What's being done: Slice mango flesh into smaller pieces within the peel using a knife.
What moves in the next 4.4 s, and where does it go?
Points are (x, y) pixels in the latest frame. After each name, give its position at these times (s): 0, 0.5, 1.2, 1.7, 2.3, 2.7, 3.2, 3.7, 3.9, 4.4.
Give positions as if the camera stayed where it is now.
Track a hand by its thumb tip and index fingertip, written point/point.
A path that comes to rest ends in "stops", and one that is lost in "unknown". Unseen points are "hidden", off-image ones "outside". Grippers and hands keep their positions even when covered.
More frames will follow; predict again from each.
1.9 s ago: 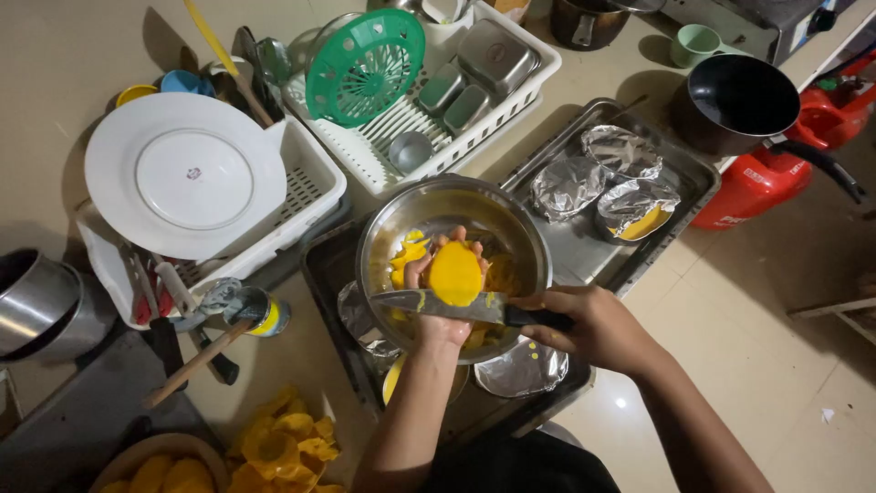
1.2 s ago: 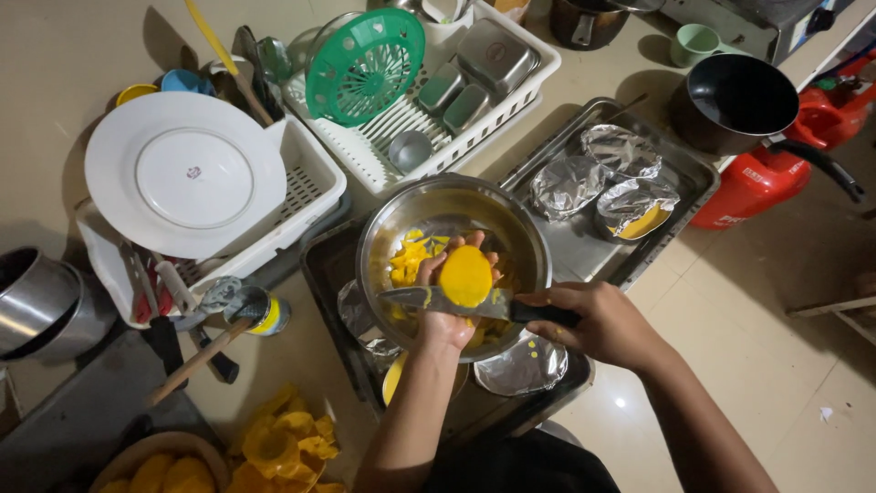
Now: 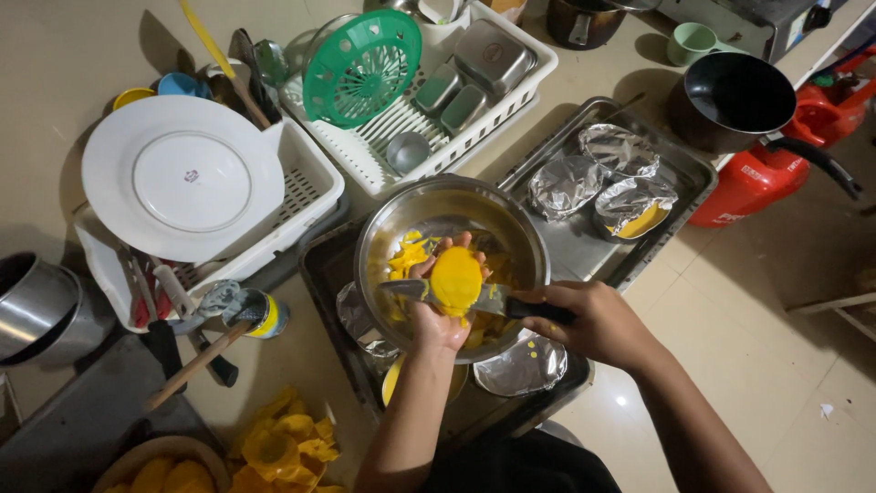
black-handled kitchen knife: (478, 299) (479, 294) (480, 288) (486, 285) (489, 281) (493, 273) (522, 267) (574, 294) (575, 286) (554, 280)
peeled mango half: (456, 279) (456, 281) (457, 281) (457, 283) (458, 285) (462, 285) (434, 286) (411, 280) (418, 283) (422, 281)
left hand: (427, 258)/(449, 242) (427, 260)/(446, 241) (432, 260)/(454, 239) (425, 260)/(456, 241) (423, 261)/(459, 236) (428, 260)/(465, 232) (413, 269)/(426, 252) (383, 265)/(402, 241) (389, 266)/(407, 239) (393, 261)/(411, 233)
right hand: (528, 327)/(519, 296) (530, 324)/(520, 291) (527, 317)/(521, 287) (533, 316)/(527, 287) (530, 314)/(525, 286) (525, 304)/(520, 277) (556, 292)/(559, 279) (637, 321)/(619, 303) (639, 312)/(627, 303) (591, 329)/(579, 308)

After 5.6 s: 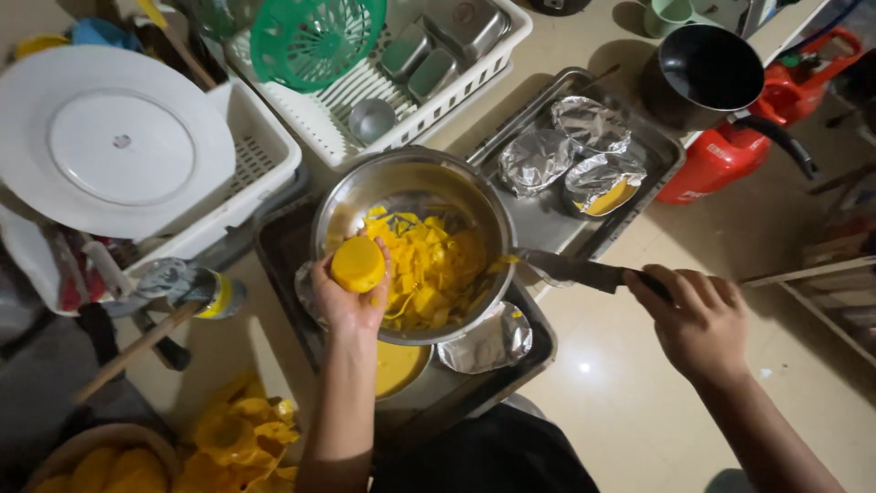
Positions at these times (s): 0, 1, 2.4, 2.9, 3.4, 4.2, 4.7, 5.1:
black-handled kitchen knife: (591, 274) (456, 297) (444, 315) (437, 313) (442, 309) (446, 305) stops
peeled mango half: (357, 264) (410, 256) (434, 266) (423, 263) (420, 261) (423, 261) stops
left hand: (331, 251)/(348, 235) (381, 242)/(404, 217) (407, 249)/(436, 229) (398, 241)/(419, 227) (392, 241)/(412, 227) (393, 244)/(415, 227) (393, 242)/(419, 228) (390, 247)/(415, 235)
right hand: (661, 296)/(629, 275) (507, 346)/(499, 307) (500, 346)/(490, 303) (496, 338)/(483, 299) (499, 334)/(486, 292) stops

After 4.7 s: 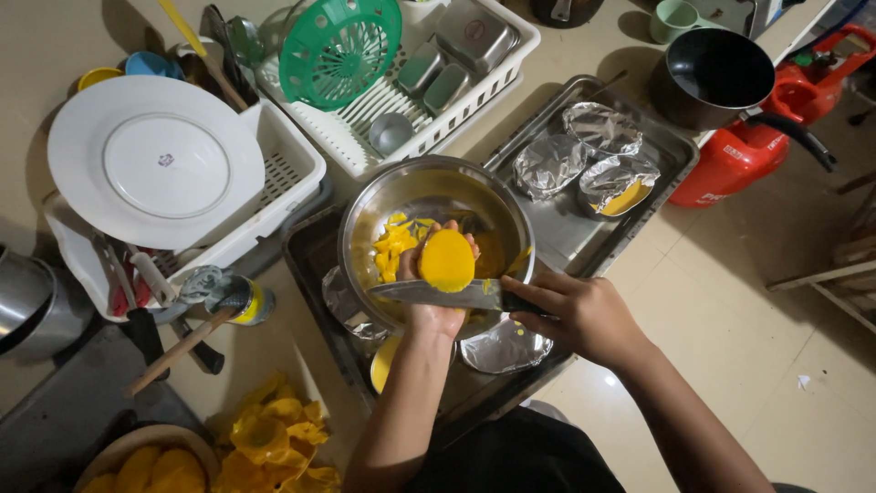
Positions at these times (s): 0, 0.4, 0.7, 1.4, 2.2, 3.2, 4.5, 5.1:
black-handled kitchen knife: (465, 294) (469, 295) (467, 296) (468, 293) (469, 288) (462, 287) (466, 280) (468, 272)
right hand: (520, 318)/(508, 277) (524, 319)/(511, 280) (519, 318)/(507, 279) (518, 315)/(503, 277) (519, 311)/(505, 275) (512, 310)/(497, 271) (508, 305)/(498, 268) (506, 300)/(501, 263)

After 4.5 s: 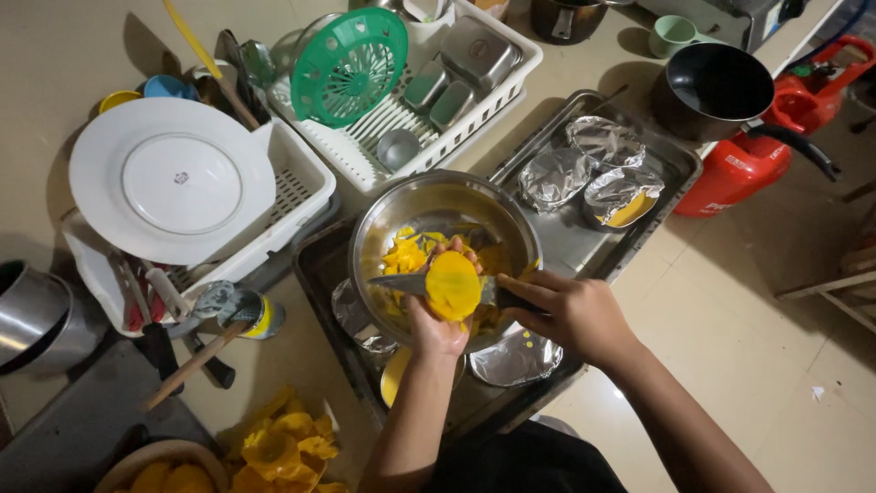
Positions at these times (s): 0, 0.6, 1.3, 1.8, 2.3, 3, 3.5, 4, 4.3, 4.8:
black-handled kitchen knife: (469, 290) (472, 283) (471, 273) (511, 250) (549, 266) (454, 216) (483, 218) (515, 286) (476, 325) (469, 326)
peeled mango half: (453, 286) (453, 285) (454, 287) (433, 289) (418, 289) (440, 296) (448, 295) (428, 292) (436, 283) (444, 283)
left hand: (420, 266)/(443, 245) (415, 265)/(446, 241) (421, 267)/(454, 240) (411, 273)/(424, 257) (402, 274)/(398, 259) (414, 275)/(424, 261) (430, 280)/(445, 273) (397, 274)/(427, 240) (410, 256)/(427, 247) (418, 260)/(439, 244)
right hand: (511, 315)/(502, 278) (510, 310)/(504, 274) (504, 301)/(500, 266) (535, 273)/(534, 247) (594, 264)/(588, 261) (440, 280)/(468, 266) (485, 256)/(493, 259) (550, 310)/(527, 333) (515, 356)/(518, 341) (515, 350)/(527, 330)

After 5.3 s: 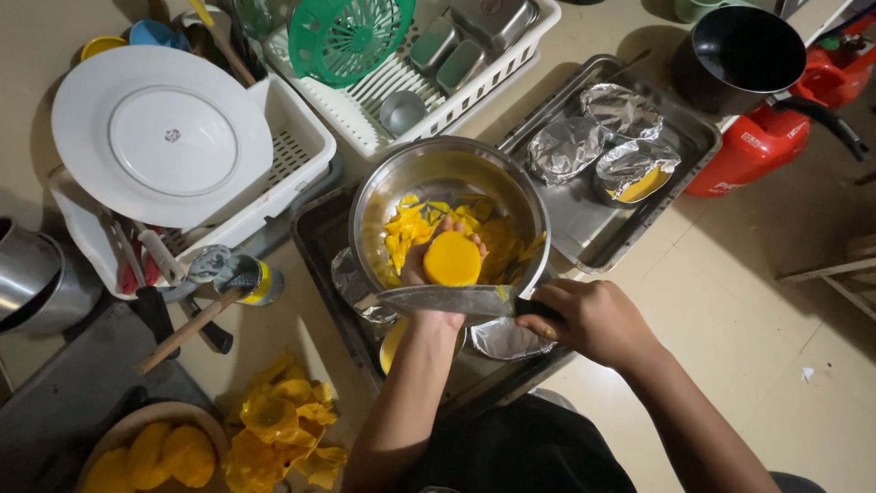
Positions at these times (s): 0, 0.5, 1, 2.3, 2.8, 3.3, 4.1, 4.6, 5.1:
black-handled kitchen knife: (474, 301) (475, 300) (464, 299) (458, 297) (458, 297) (459, 294) (459, 289) (459, 286) (466, 286)
left hand: (425, 238)/(448, 220) (427, 237)/(450, 218) (425, 237)/(452, 219) (421, 244)/(438, 222) (422, 244)/(439, 225) (418, 242)/(437, 232) (412, 247)/(433, 237) (417, 244)/(436, 236) (424, 245)/(446, 231)
right hand: (523, 324)/(536, 305) (524, 322)/(535, 299) (517, 323)/(531, 304) (511, 320)/(516, 295) (510, 322)/(517, 295) (510, 321)/(517, 296) (510, 313)/(517, 291) (505, 313)/(518, 293) (513, 313)/(521, 293)

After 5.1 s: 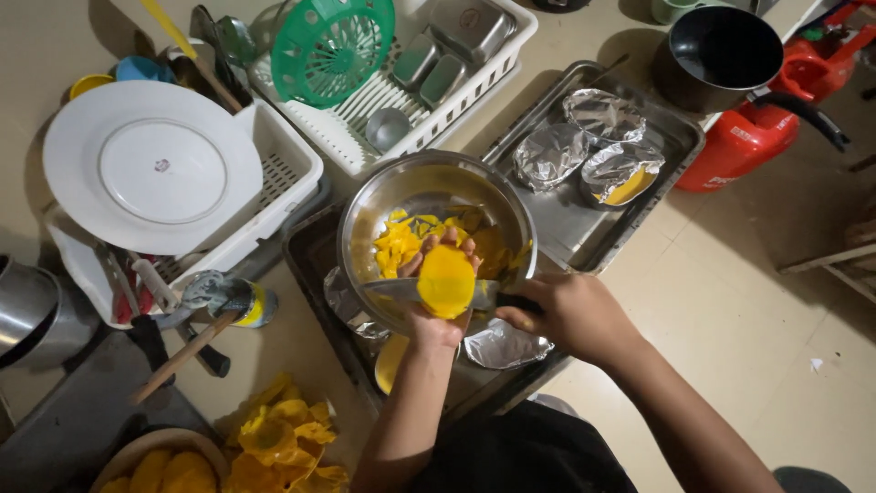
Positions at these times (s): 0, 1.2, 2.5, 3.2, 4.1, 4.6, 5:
black-handled kitchen knife: (456, 293) (463, 285) (494, 246) (492, 213) (461, 195) (451, 196) (485, 189)
peeled mango half: (446, 282) (455, 288) (446, 285) (449, 287) (436, 295) (453, 302) (451, 309)
left hand: (413, 254)/(434, 239) (424, 263)/(449, 238) (419, 261)/(444, 242) (429, 264)/(444, 259) (422, 272)/(457, 255) (445, 277)/(474, 243) (429, 268)/(467, 276)
right hand: (504, 318)/(511, 297) (506, 310)/(520, 294) (509, 268)/(530, 253) (467, 265)/(503, 237) (469, 246)/(465, 227) (467, 267)/(461, 230) (471, 244)/(484, 219)

